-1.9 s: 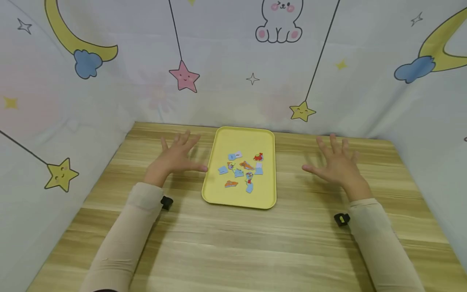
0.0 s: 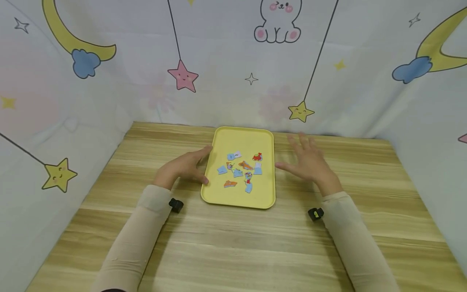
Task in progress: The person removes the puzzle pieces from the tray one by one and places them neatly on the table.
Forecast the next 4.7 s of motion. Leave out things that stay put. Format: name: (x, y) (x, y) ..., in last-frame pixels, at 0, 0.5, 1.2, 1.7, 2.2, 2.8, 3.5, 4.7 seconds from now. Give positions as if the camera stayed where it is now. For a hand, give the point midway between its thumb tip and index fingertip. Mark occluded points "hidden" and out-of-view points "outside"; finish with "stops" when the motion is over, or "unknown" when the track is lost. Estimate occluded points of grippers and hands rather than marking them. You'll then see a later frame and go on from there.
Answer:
blue and white puzzle piece: (258, 169) (258, 169) (258, 169) (258, 169) (258, 169) (257, 171) (257, 171) (279, 163)

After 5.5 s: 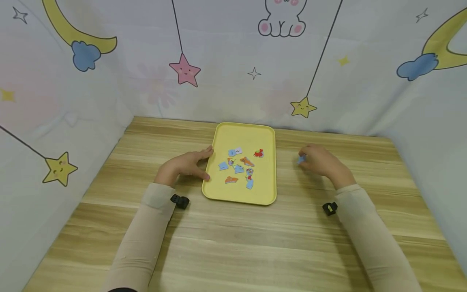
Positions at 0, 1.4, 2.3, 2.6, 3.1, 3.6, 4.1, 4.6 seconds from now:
blue and white puzzle piece: (302, 159) (310, 160) hidden hidden (311, 162) stops
right hand: (294, 160) (299, 161) (279, 155) (272, 153) (261, 153) (254, 152) (251, 155) (254, 156)

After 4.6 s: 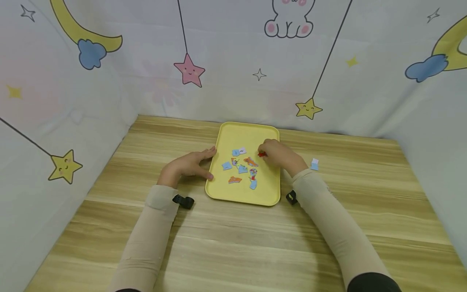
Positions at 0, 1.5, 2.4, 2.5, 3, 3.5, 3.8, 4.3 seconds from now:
red puzzle piece: (262, 154) (280, 150) (291, 152) (292, 152) (297, 155) (300, 157) (302, 159) (304, 160)
right hand: (257, 157) (274, 152) (283, 153) (285, 153) (290, 156) (294, 158) (295, 159) (297, 161)

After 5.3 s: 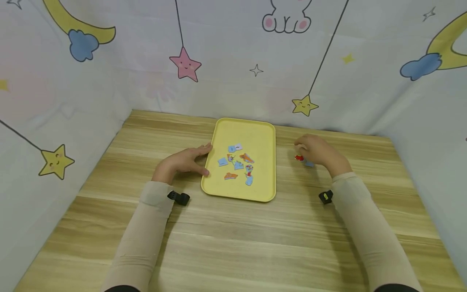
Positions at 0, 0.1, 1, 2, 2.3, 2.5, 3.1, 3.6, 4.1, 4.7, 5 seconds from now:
orange puzzle piece: (247, 157) (247, 157) (247, 157) (247, 157) (247, 157) (247, 157) (245, 156) (245, 157) (248, 154) (257, 153) (265, 152)
right hand: (290, 148) (288, 147) (262, 148) (243, 157) (242, 159) (241, 159) (241, 160) (242, 160) (245, 159) (253, 156) (259, 155)

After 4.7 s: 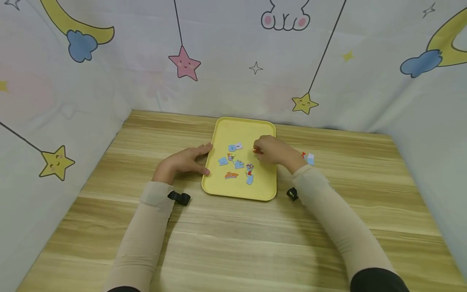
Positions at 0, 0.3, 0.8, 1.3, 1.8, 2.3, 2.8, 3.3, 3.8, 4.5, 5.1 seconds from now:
orange puzzle piece: (258, 152) (265, 151) (276, 148) (291, 147) (299, 148) (308, 150) (317, 152) (322, 156) (322, 157) hidden hidden
right hand: (254, 155) (260, 154) (270, 151) (283, 151) (290, 153) (298, 152) (308, 153) (314, 156) (314, 157) (288, 151) (273, 148)

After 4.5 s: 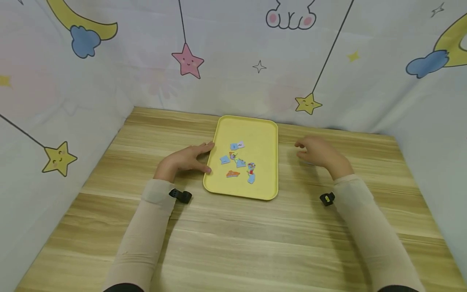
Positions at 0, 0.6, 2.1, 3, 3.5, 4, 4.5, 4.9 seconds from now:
right hand: (291, 150) (275, 147) (247, 149) (229, 152) (224, 154) (221, 157) (221, 164) (221, 165)

